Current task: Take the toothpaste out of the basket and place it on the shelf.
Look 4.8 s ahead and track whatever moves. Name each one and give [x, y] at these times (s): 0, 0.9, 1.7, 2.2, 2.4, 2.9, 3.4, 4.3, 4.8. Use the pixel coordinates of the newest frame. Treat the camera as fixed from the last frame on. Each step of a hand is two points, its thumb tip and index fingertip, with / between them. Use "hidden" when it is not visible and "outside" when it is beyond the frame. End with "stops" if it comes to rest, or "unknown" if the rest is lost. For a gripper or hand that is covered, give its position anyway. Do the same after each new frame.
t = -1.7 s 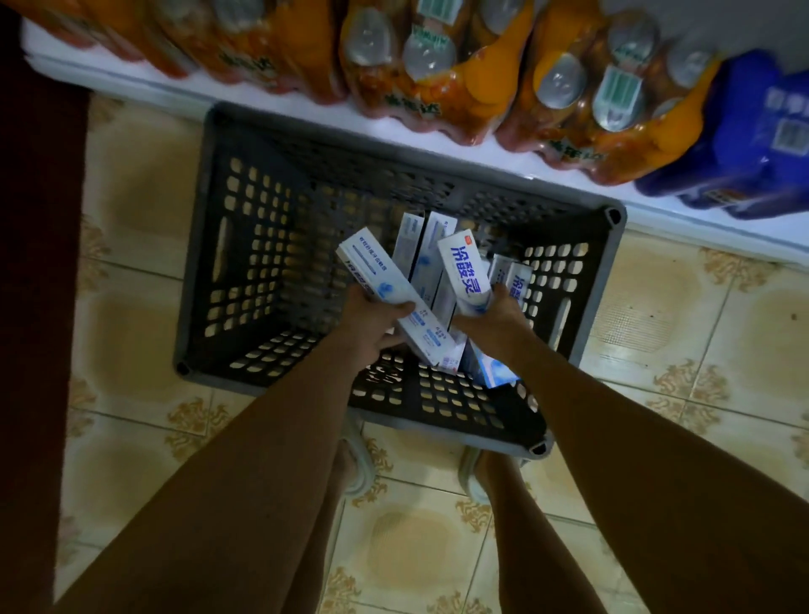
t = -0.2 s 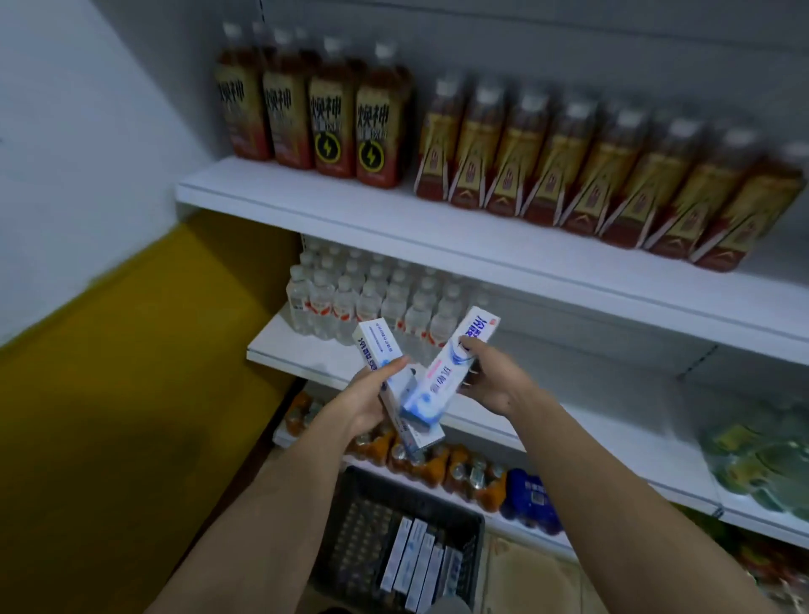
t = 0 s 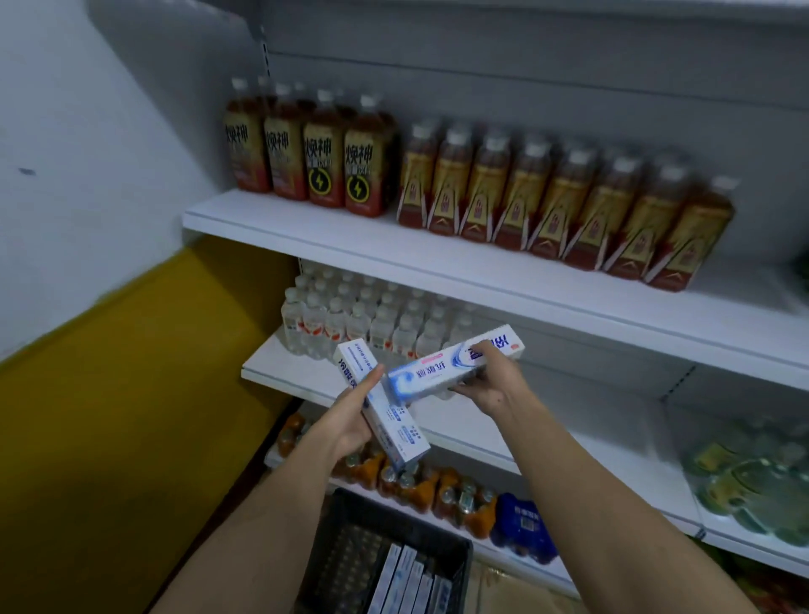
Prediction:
white and blue toothpaste box: [382, 403] [438, 380] [473, 283] outside outside outside outside outside outside
white and blue toothpaste box: [455, 363] [560, 367] [554, 275] outside outside outside outside outside outside
left hand: [386, 370]/[395, 375] [463, 350]/[453, 343] [446, 226]/[471, 229] outside outside outside outside outside outside
right hand: [463, 350]/[467, 350] [550, 320]/[564, 322] [520, 224]/[515, 195] outside outside outside outside outside outside

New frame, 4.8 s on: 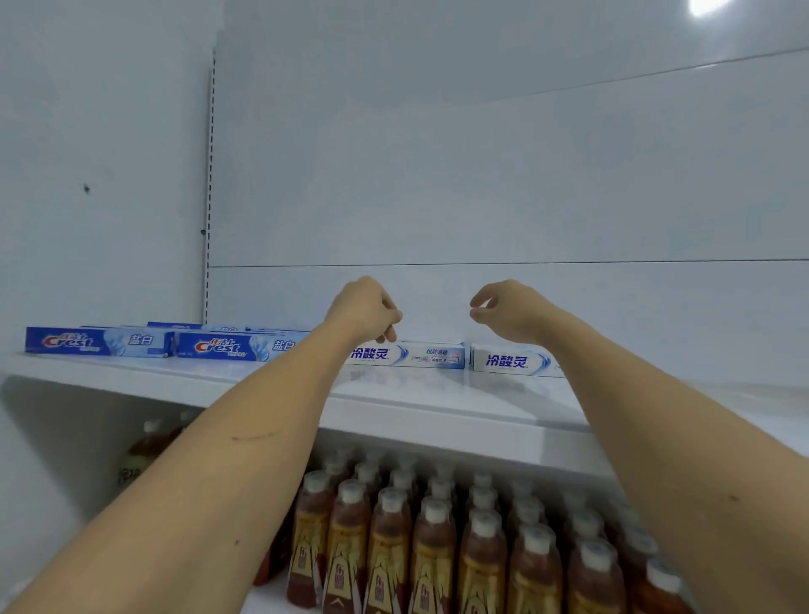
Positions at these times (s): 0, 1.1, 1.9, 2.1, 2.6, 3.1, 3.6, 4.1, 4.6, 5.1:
left hand: [392, 313]/[394, 326] outside outside outside unknown
right hand: [472, 307]/[471, 307] outside outside outside outside outside outside outside outside outside

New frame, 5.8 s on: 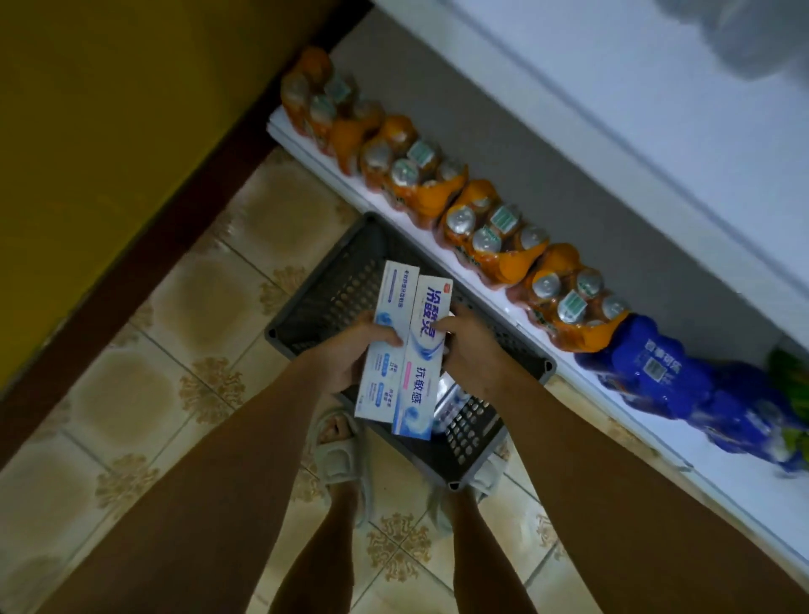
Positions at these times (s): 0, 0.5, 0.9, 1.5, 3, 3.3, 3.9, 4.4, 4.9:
white and blue toothpaste box: [386, 342] [236, 264] hidden hidden hidden hidden hidden hidden hidden
white and blue toothpaste box: [423, 357] [353, 282] hidden hidden hidden hidden hidden hidden hidden
left hand: [409, 344]/[411, 319] [332, 253]/[369, 223] unknown
right hand: [424, 327]/[416, 303] [340, 177]/[343, 105] unknown

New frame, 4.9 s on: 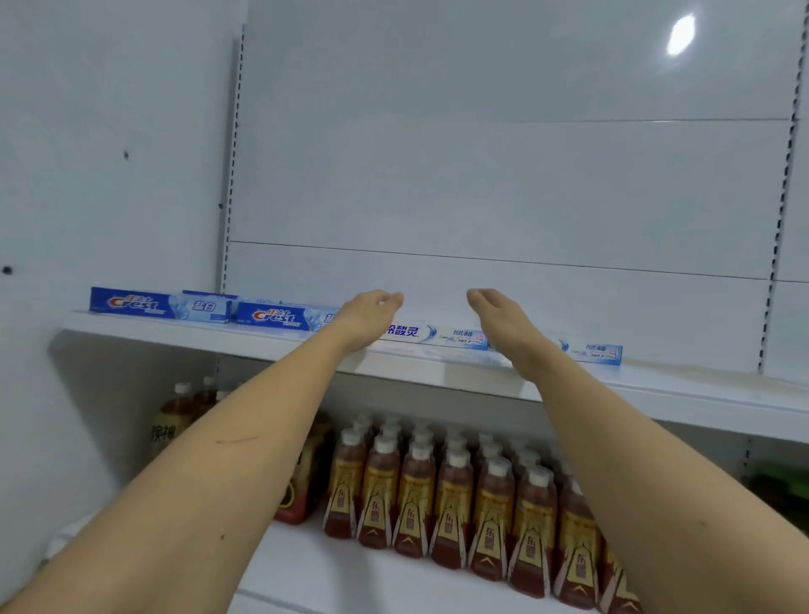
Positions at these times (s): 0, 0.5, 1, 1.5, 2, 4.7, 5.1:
left hand: [399, 292]/[395, 301] [353, 409]/[355, 399] outside outside outside outside outside
right hand: [471, 290]/[466, 294] [433, 399]/[405, 385] outside outside outside outside outside

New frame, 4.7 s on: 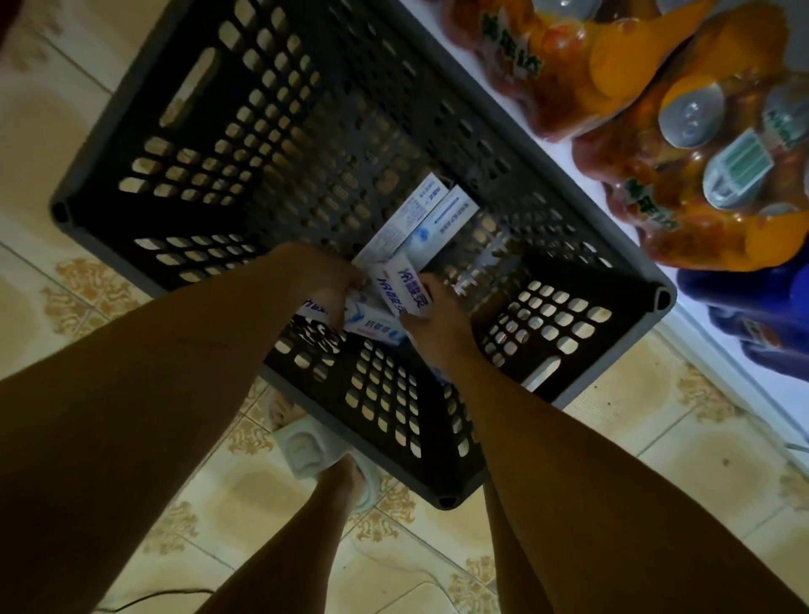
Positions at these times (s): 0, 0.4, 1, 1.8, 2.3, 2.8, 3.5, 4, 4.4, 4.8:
white and blue toothpaste box: [358, 317] [311, 283] hidden hidden hidden hidden hidden hidden hidden hidden
white and blue toothpaste box: [417, 310] [447, 268] hidden hidden hidden hidden hidden hidden hidden hidden
left hand: [338, 331]/[354, 288] [276, 318]/[304, 253] unknown
right hand: [401, 315]/[410, 283] [411, 261]/[423, 203] unknown

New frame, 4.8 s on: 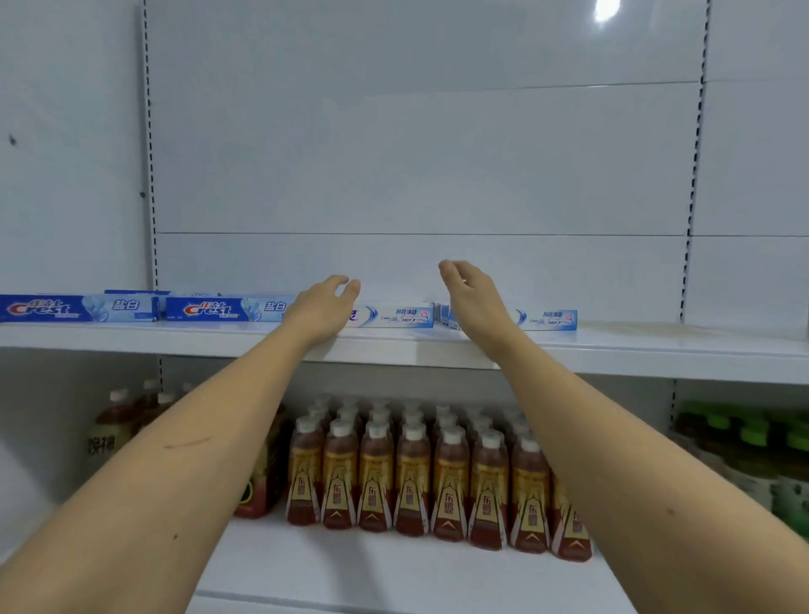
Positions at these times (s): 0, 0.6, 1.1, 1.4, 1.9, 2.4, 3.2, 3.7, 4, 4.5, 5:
left hand: [355, 281]/[348, 279] [282, 306]/[276, 295] [215, 546]/[218, 522] outside outside outside outside outside outside outside outside
right hand: [446, 260]/[437, 265] [358, 323]/[329, 333] [293, 510]/[267, 527] outside outside outside outside outside outside outside outside

